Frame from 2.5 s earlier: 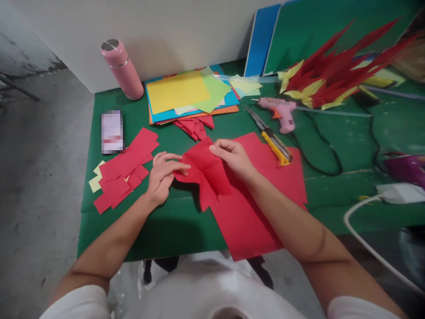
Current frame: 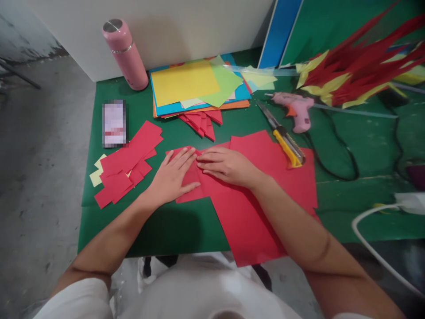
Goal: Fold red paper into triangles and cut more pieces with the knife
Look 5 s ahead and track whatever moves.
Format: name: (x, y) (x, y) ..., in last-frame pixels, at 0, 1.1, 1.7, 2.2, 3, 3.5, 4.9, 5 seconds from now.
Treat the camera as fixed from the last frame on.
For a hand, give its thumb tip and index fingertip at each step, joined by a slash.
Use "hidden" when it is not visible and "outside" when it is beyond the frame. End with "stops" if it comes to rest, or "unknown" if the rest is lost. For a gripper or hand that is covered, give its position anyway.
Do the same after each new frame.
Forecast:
left hand: (200, 182)/(198, 155) (198, 181)/(196, 160) (196, 172)/(195, 161) (195, 174)/(193, 167) (196, 175)/(191, 169) (196, 174)/(195, 167) stops
right hand: (203, 171)/(195, 169) (204, 171)/(196, 169) (203, 171)/(197, 170) (203, 171)/(197, 170) (205, 170)/(197, 172) (205, 170)/(195, 171) (222, 160)/(227, 170) (219, 159)/(224, 168)

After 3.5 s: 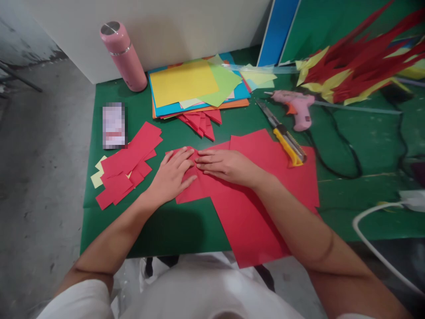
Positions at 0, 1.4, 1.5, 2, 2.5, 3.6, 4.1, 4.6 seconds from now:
left hand: (196, 175)/(195, 167) (194, 173)/(195, 165) (195, 173)/(196, 165) (186, 161)/(174, 146) (182, 159)/(163, 141) (188, 169)/(195, 170) stops
right hand: (205, 170)/(195, 172) (222, 160)/(227, 170) (219, 159)/(224, 168) (203, 168)/(193, 166) (198, 169)/(197, 167) (203, 171)/(196, 169) stops

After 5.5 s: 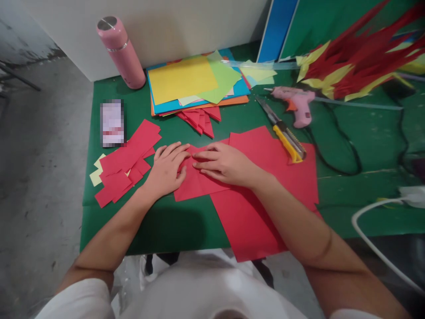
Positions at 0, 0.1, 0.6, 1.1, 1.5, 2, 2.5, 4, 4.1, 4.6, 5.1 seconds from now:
left hand: (183, 165)/(191, 157) (184, 165)/(191, 157) (185, 163)/(184, 169) (188, 163)/(181, 167) (187, 162)/(191, 156) (185, 162)/(191, 158) (185, 163)/(193, 156) (184, 164)/(196, 148) stops
right hand: (201, 168)/(194, 168) (200, 169)/(193, 168) (200, 169)/(194, 168) (200, 168)/(193, 167) (202, 159)/(195, 151) (212, 145)/(203, 142) (213, 146)/(202, 147) (208, 151)/(204, 153) (209, 151)/(203, 152) (209, 152)/(203, 152) (210, 149)/(199, 147)

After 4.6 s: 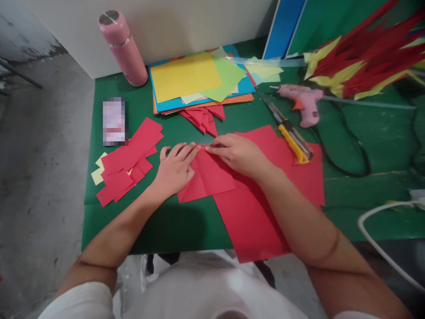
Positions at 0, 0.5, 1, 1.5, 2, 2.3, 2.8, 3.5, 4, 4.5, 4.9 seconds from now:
left hand: (187, 164)/(199, 147) (186, 164)/(199, 148) (188, 165)/(200, 150) (187, 165)/(202, 149) (188, 165)/(201, 149) (187, 164)/(199, 150) (187, 164)/(194, 150) (176, 153)/(171, 144) (177, 155)/(175, 148) (178, 159)/(183, 162) (179, 160)/(183, 163)
right hand: (212, 151)/(205, 151) (213, 149)/(201, 146) (212, 147)/(195, 143) (228, 144)/(215, 150) (209, 150)/(207, 146) (205, 155)/(200, 156) (206, 154)/(197, 153) (205, 154)/(190, 146) stops

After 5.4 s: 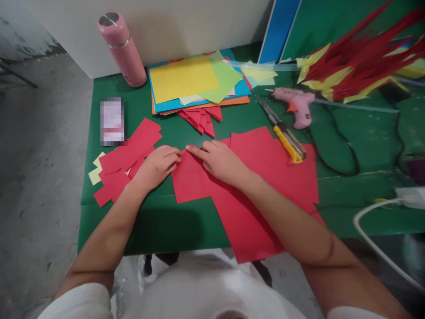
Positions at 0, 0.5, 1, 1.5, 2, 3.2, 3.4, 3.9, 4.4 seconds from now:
creased red paper square: (198, 175) (199, 175) (199, 175) (199, 175) (198, 175) (199, 174) (199, 174) (201, 176) (208, 180)
left hand: (179, 161)/(181, 164) (179, 161)/(180, 166) (176, 162)/(180, 166) (177, 160)/(179, 166) (177, 159)/(182, 155) (188, 164)/(185, 163) (189, 164)/(189, 163) (188, 164)/(188, 162) (192, 179)/(190, 178)
right hand: (202, 156)/(187, 147) (202, 156)/(187, 147) (203, 156)/(187, 147) (203, 156)/(189, 145) (204, 156)/(189, 145) (206, 156)/(191, 141) (206, 155)/(191, 142) (203, 153)/(197, 150) (203, 157)/(191, 150)

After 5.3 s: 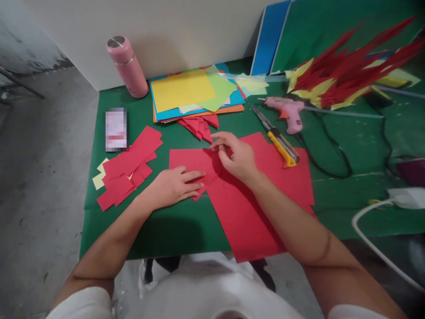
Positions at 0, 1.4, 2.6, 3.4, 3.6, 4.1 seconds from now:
left hand: (195, 189)/(200, 185) (199, 190)/(206, 185) (204, 188)/(203, 182) (202, 189)/(197, 158) stops
right hand: (222, 148)/(211, 137) (219, 155)/(214, 149) (202, 167)/(199, 169) (200, 175)/(195, 175) stops

